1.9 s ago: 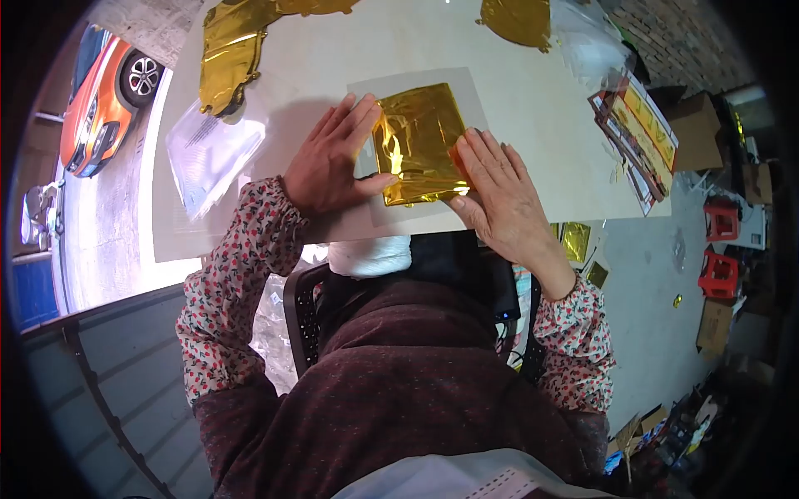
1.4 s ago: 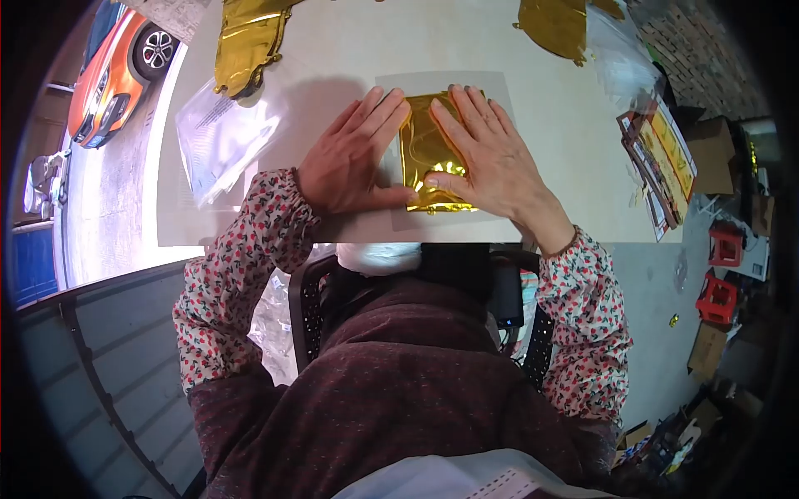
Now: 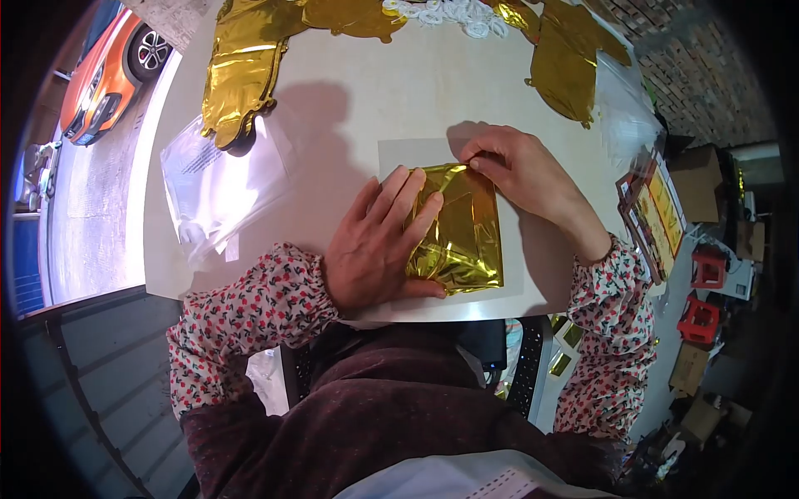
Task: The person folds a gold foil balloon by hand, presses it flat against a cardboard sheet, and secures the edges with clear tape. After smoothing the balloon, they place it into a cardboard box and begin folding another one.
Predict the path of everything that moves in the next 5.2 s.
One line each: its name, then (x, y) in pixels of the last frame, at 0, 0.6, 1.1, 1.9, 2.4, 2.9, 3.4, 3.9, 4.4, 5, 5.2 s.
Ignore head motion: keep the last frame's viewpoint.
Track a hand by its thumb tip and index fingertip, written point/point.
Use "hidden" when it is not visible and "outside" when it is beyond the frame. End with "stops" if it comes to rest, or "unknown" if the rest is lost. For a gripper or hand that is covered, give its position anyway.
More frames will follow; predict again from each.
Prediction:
right hand: (475, 164)/(472, 157) (470, 173)/(469, 165) (468, 169)/(466, 165) (464, 169)/(466, 163) (462, 172)/(461, 165) (463, 175)/(467, 166) (462, 171)/(466, 164) (463, 176)/(464, 163) (462, 172)/(463, 166) (466, 178)/(464, 173) (470, 173)/(458, 164)

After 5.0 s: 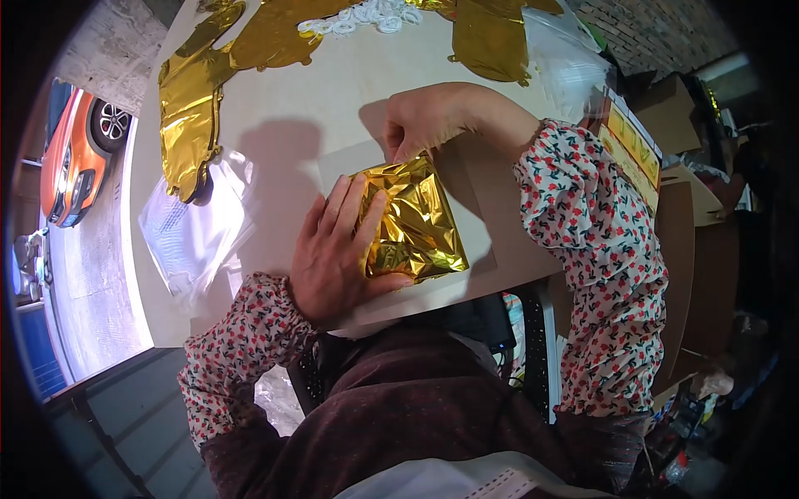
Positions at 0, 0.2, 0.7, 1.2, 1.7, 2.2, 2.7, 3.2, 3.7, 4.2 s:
folded gold foil balloon: (411, 220) (409, 220) (400, 220) (390, 218) (341, 215) (324, 209) (320, 205) (352, 213) (368, 212) (405, 220)
left hand: (402, 281)/(383, 197) (403, 281)/(385, 198) (402, 276)/(393, 192) (377, 270)/(390, 196) (361, 265)/(385, 198) (374, 265)/(384, 197) (370, 263)/(381, 197) (368, 265)/(383, 199) (369, 265)/(379, 197) (398, 278)/(385, 202)
right hand: (402, 168)/(401, 164) (406, 162)/(393, 157) (388, 146)/(371, 140) (397, 144)/(384, 144) (336, 136)/(321, 128) (307, 127)/(303, 120) (303, 124)/(300, 115) (352, 138)/(344, 132) (365, 143)/(362, 136) (399, 160)/(390, 150)

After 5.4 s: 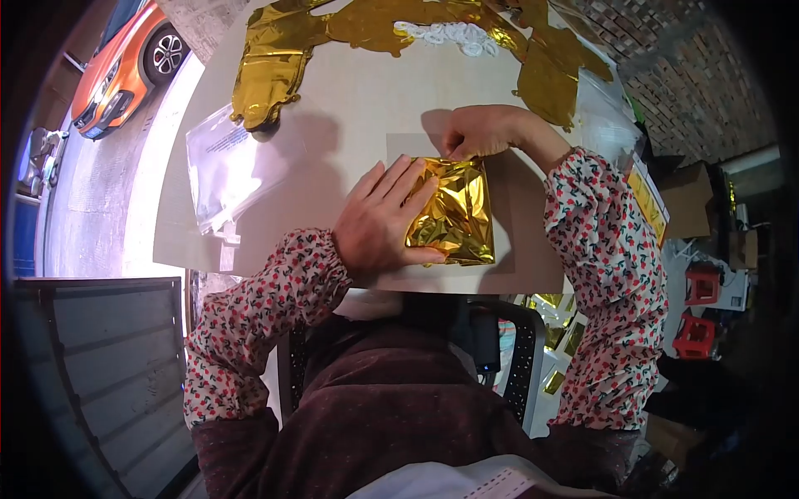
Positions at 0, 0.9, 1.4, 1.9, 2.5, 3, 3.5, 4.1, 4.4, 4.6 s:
left hand: (435, 254)/(432, 181) (436, 254)/(432, 177) (436, 258)/(436, 176) (433, 256)/(438, 176) (434, 252)/(442, 178) (436, 166)/(442, 149) (463, 197)/(483, 161) (460, 206)/(477, 171) (457, 234)/(476, 170) (454, 236)/(477, 169)
right hand: (455, 163)/(457, 157) (476, 157)/(477, 153) (463, 197)/(463, 152) (496, 181)/(491, 161) (462, 202)/(469, 153) unknown

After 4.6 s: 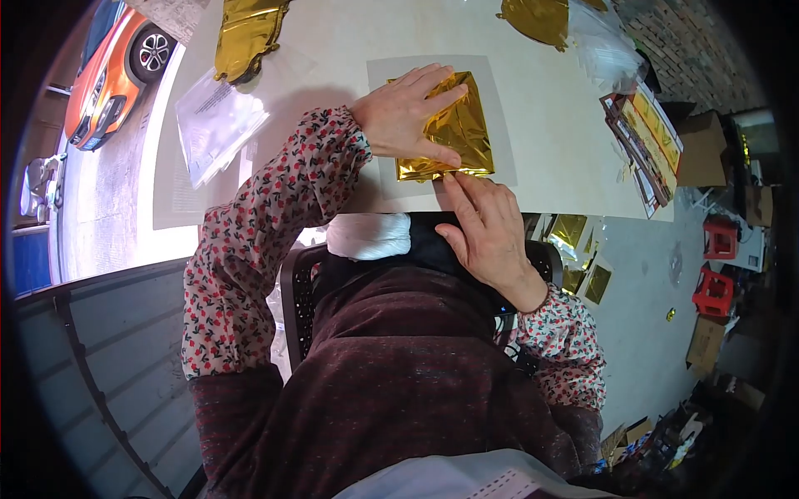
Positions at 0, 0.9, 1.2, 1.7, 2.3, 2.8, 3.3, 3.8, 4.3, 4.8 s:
left hand: (447, 156)/(463, 85) (447, 164)/(462, 88) (444, 161)/(467, 85) (444, 163)/(469, 85) (442, 165)/(466, 84) (448, 110)/(466, 92) (461, 148)/(482, 124) (459, 162)/(487, 132) stops
right hand: (438, 231)/(448, 180) (436, 232)/(452, 177) (434, 237)/(446, 181) (436, 236)/(447, 182) (455, 206)/(470, 161) (458, 208)/(471, 164) (449, 221)/(463, 172) (436, 214)/(451, 166) (454, 229)/(464, 179) (444, 230)/(451, 182)

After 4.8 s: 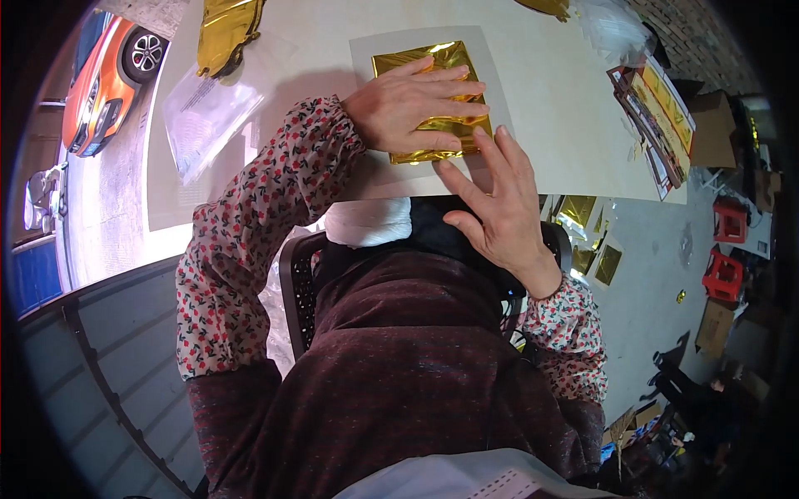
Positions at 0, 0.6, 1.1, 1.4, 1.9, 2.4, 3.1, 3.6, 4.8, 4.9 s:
right hand: (443, 216)/(448, 163) (429, 200)/(444, 145) (433, 204)/(445, 158) (438, 202)/(449, 153) (448, 203)/(450, 144) (458, 200)/(461, 149) (458, 205)/(463, 153) (428, 233)/(431, 176) (400, 238)/(396, 170) (412, 239)/(408, 174)

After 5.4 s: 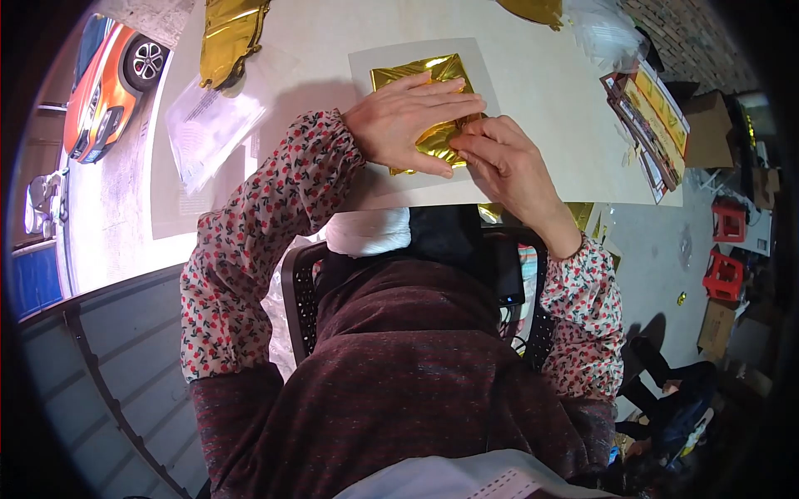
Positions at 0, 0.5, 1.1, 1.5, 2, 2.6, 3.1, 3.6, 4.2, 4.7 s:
thin clear plastic strip: hidden hidden hidden hidden hidden (612, 77) (468, 173) (467, 168) stops
right hand: (469, 156)/(458, 141) (473, 163)/(459, 147) (461, 208)/(452, 191) (612, 79)/(611, 76) (598, 45)/(597, 44) (614, 62)/(618, 67) (502, 195)/(486, 174) (494, 185)/(483, 167) (500, 183)/(494, 167) (493, 182)/(482, 161)

